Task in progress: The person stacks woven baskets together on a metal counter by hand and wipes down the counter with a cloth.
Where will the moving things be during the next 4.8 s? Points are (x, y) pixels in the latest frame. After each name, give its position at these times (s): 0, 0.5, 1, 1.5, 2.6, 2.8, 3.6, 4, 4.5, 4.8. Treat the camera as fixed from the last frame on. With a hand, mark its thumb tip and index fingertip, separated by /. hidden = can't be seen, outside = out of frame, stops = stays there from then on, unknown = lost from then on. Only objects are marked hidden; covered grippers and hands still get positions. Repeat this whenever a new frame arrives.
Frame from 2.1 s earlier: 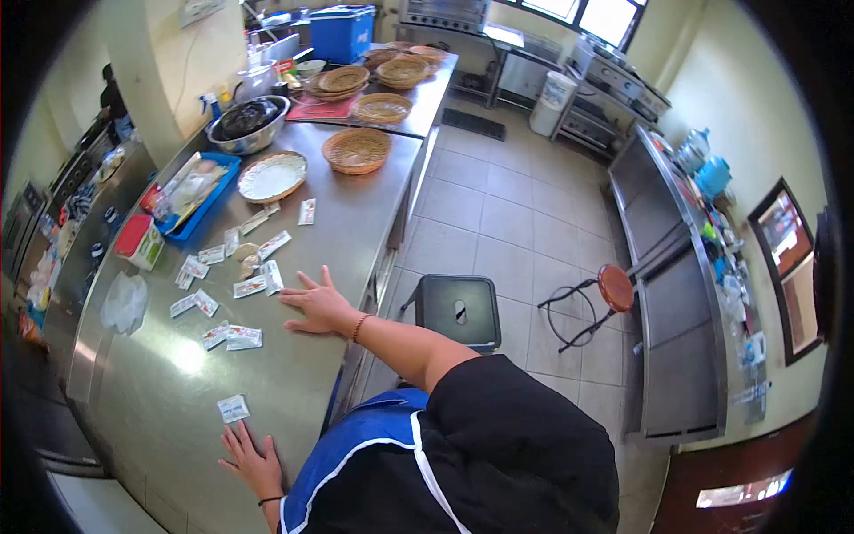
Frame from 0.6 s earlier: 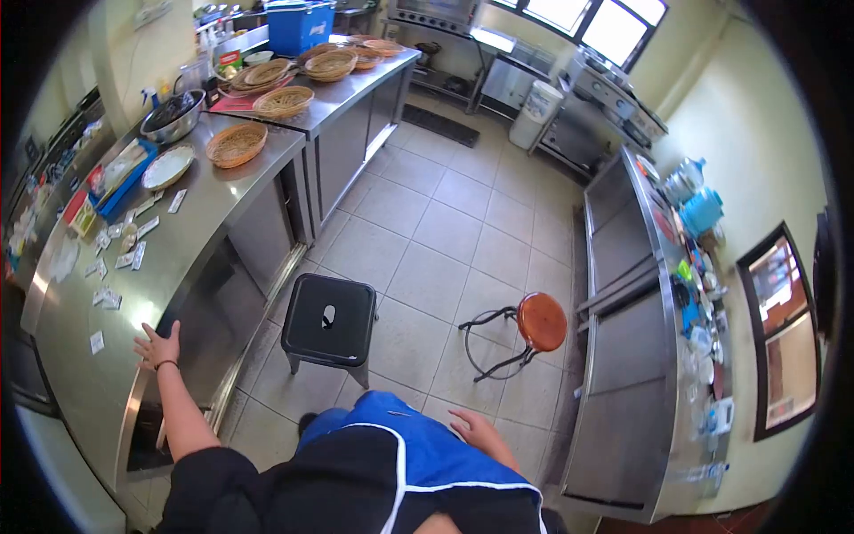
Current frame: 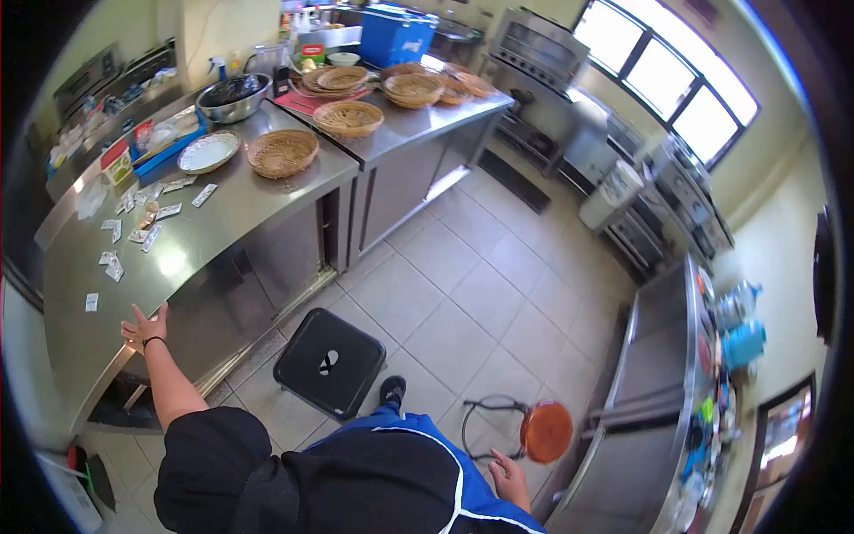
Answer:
pale open-weave basket: (474, 84) (474, 84) (474, 84) (474, 84) (474, 84) (474, 84) (472, 75) (467, 58) (461, 69) (460, 70)
left hand: (166, 305)/(131, 306) (249, 234)/(208, 242) (361, 182)/(333, 176) (453, 156)/(438, 151) (468, 103)/(459, 98) (467, 98)/(460, 93) (462, 95)/(451, 89) stops
right hand: (488, 466)/(493, 451) (524, 304)/(521, 291) (558, 254)/(554, 249) (549, 207)/(542, 204) (514, 109)/(513, 103) (501, 92)/(499, 85) (482, 73)/(479, 76) (480, 63)/(477, 66) (474, 75)/(472, 73) (474, 78)/(470, 75)

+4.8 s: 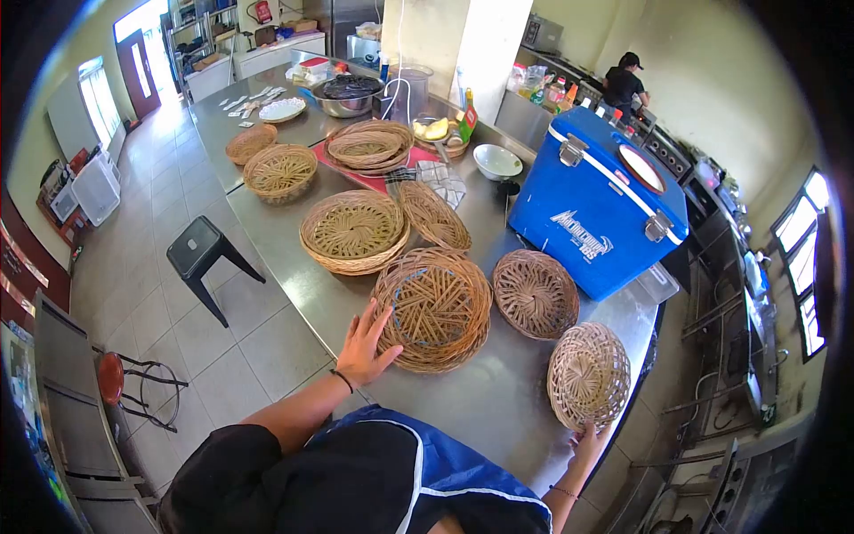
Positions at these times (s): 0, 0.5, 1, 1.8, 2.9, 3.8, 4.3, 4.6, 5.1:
dark brown wicker basket: (536, 294) (536, 294) (536, 294) (529, 284) (584, 378) (577, 378) stops
wicker basket with blue thread: (431, 308) (431, 308) (431, 308) (431, 308) (431, 308) (428, 311) (422, 317) (426, 347) (448, 391)
left hand: (400, 350)/(387, 308) (389, 343)/(385, 298) (373, 346)/(383, 318) (373, 344)/(379, 319) (374, 344)/(380, 321) (371, 341)/(377, 321) (363, 339)/(369, 319) (367, 335)/(374, 301) (383, 343)/(382, 315)
right hand: (587, 422)/(607, 416) (579, 432)/(599, 434) (512, 385)/(522, 375) (508, 318)/(523, 320) (561, 412)/(569, 415) (468, 337)/(477, 347) (457, 355)/(462, 366) (463, 383)/(461, 394) (505, 415)/(500, 426)

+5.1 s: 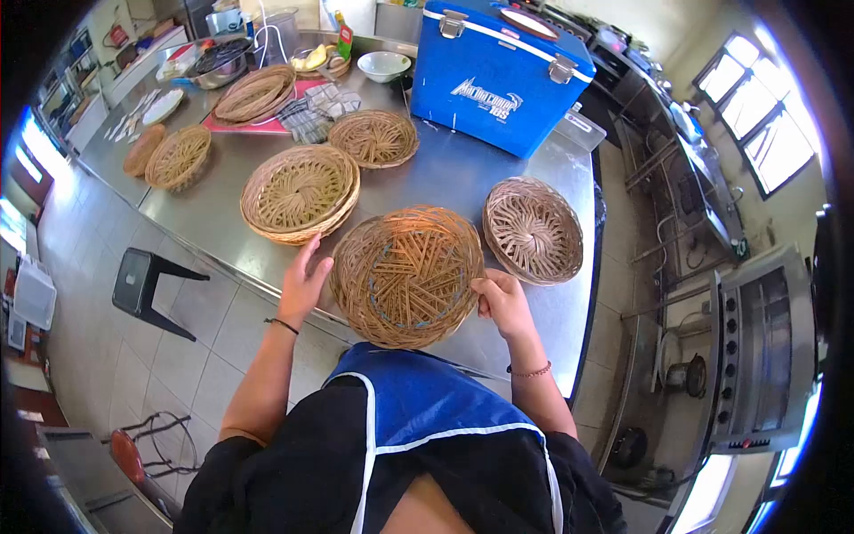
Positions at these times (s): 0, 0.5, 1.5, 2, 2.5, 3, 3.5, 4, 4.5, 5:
wicker basket with blue thread: (407, 276) (414, 287) (545, 232) (540, 232) hidden hidden hidden hidden hidden hidden
tan wicker basket: hidden hidden (416, 303) (426, 313) (523, 226) (541, 229) (540, 226) (540, 226) (540, 226) hidden
yellowish wicker basket: (299, 191) (299, 191) (299, 191) (299, 191) (299, 191) (299, 191) (299, 191) (322, 206) (329, 194) (547, 200)
left hand: (328, 262)/(316, 236) (356, 299)/(351, 272) (357, 321)/(359, 291) (366, 332)/(365, 301) (352, 317)/(354, 299) (305, 304)/(307, 289) (278, 245)/(261, 235) (284, 242)/(268, 218) (271, 245)/(256, 232) (280, 241)/(265, 236)
right hand: (475, 281)/(474, 294) (492, 283)/(490, 293) (578, 266)/(572, 280) (508, 307)/(496, 314) (590, 264)/(581, 252) (583, 253)/(574, 259) (546, 258)/(545, 243) (383, 197)/(401, 200) (388, 174)/(401, 181) (601, 225)/(601, 241)

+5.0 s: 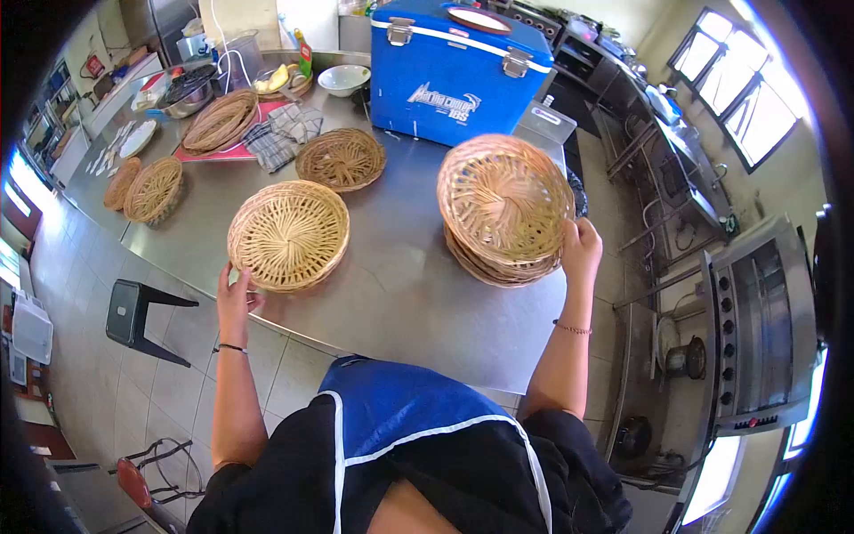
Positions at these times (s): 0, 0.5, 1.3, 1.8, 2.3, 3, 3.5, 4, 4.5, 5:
yellowish wicker basket: (506, 200) (514, 226) (516, 229) hidden hidden hidden hidden hidden hidden hidden
cream wicker basket: (288, 235) (288, 234) (371, 290) (495, 203) (517, 207) (523, 211) (523, 211) (523, 211) hidden hidden
golden wicker basket: hidden hidden (294, 241) (294, 241) (297, 240) (300, 246) (361, 294) (419, 226) (527, 198) (518, 209)
left hand: (246, 268)/(235, 263) (254, 274)/(243, 264) (313, 332)/(293, 296) (256, 286)/(230, 281) (268, 275)/(246, 273) (278, 287)/(266, 274) (321, 334)/(310, 306) (311, 323)/(309, 290) (285, 297)/(286, 280) (253, 271)/(251, 251)
right hand: (568, 221)/(570, 237) (571, 240)/(570, 258) (448, 297)/(441, 271) (566, 252)/(555, 234) (567, 248)/(558, 242) (545, 261)/(540, 238) (416, 309)/(414, 285) (503, 270)/(501, 238) (577, 244)/(573, 230) (581, 236)/(601, 220)

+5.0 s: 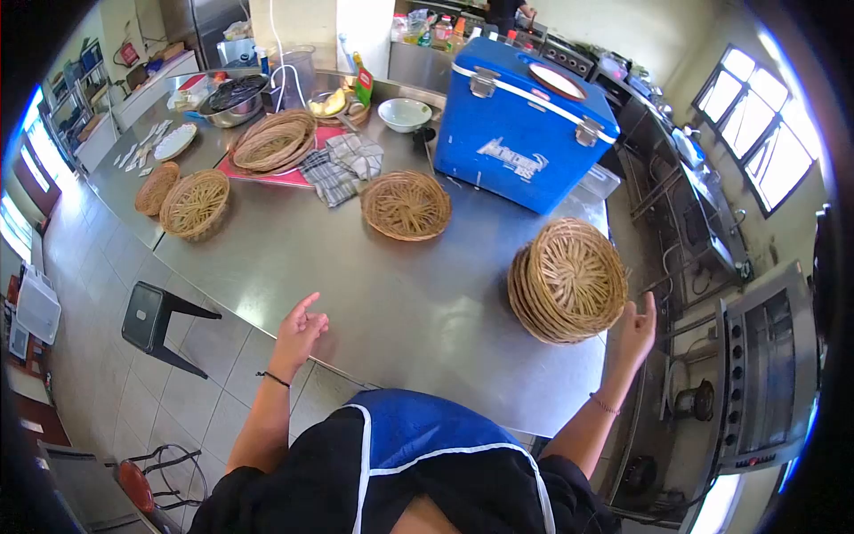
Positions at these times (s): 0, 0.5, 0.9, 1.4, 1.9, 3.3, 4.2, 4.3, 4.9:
shallow brown wicker basket: (406, 206) (406, 206) (403, 205) (442, 247) (594, 274) (544, 234) stops
deep yellow wicker basket: (195, 204) (195, 204) (195, 204) (195, 204) (195, 204) (195, 204) (233, 255) (248, 264) (352, 225)
left hand: (323, 316)/(317, 294) (316, 302)/(312, 279) (315, 301)/(311, 279) (314, 300)/(312, 281) (321, 313)/(318, 295) (224, 270)/(213, 267) (193, 270)/(199, 252) (202, 271)/(210, 251) (250, 217)/(258, 212)
right hand: (631, 308)/(650, 293) (432, 250)/(439, 247) (419, 232)/(437, 225) (501, 284)/(516, 252) (626, 305)/(641, 289) (520, 316)/(515, 312) (289, 263)/(296, 258) (289, 266)/(296, 264) (388, 259)/(388, 261)

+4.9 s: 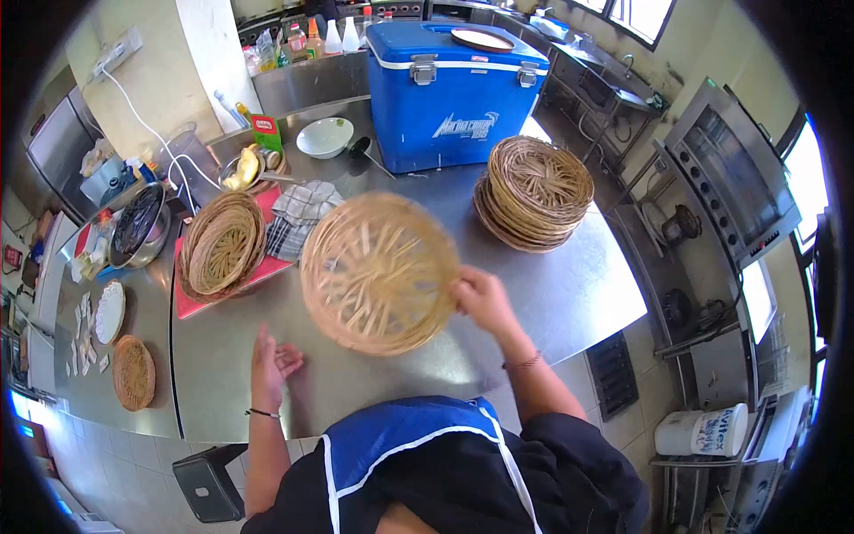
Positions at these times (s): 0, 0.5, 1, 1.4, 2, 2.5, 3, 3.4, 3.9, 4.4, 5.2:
deep yellow wicker basket: (380, 274) (547, 161) (536, 172) (537, 172) (537, 172) (537, 172) hidden hidden hidden hidden hidden
small beige wicker basket: (222, 250) (222, 250) (222, 249) (235, 260) (360, 341) (378, 344) (530, 168) (539, 173) (546, 175) (546, 175) hidden
wide brown wicker basket: hidden hidden hidden hidden (362, 306) (365, 312) (372, 327) (372, 327) (376, 324) (388, 312) (548, 152)
open-weave basket with yellow ring: hidden hidden hidden hidden hidden hidden hidden hidden (355, 346) (360, 352) (376, 330)
left hand: (269, 337)/(264, 326) (214, 304)/(211, 305) (222, 292)/(218, 290) (231, 310)/(228, 301) (318, 369)/(319, 357) (333, 385)/(318, 362) (338, 389)/(304, 370) (360, 392)/(325, 380) (375, 400)/(343, 390) (382, 404)/(355, 391) (377, 399)/(328, 390)
right hand: (453, 284)/(449, 285) (582, 201)/(587, 193) (567, 214)/(583, 196) (529, 228)/(535, 206) (414, 309)/(421, 302) (435, 327)/(427, 301) (593, 201)/(597, 169) (589, 186)/(595, 165) (464, 298)/(452, 272) (449, 293)/(437, 285) (608, 186)/(601, 181)

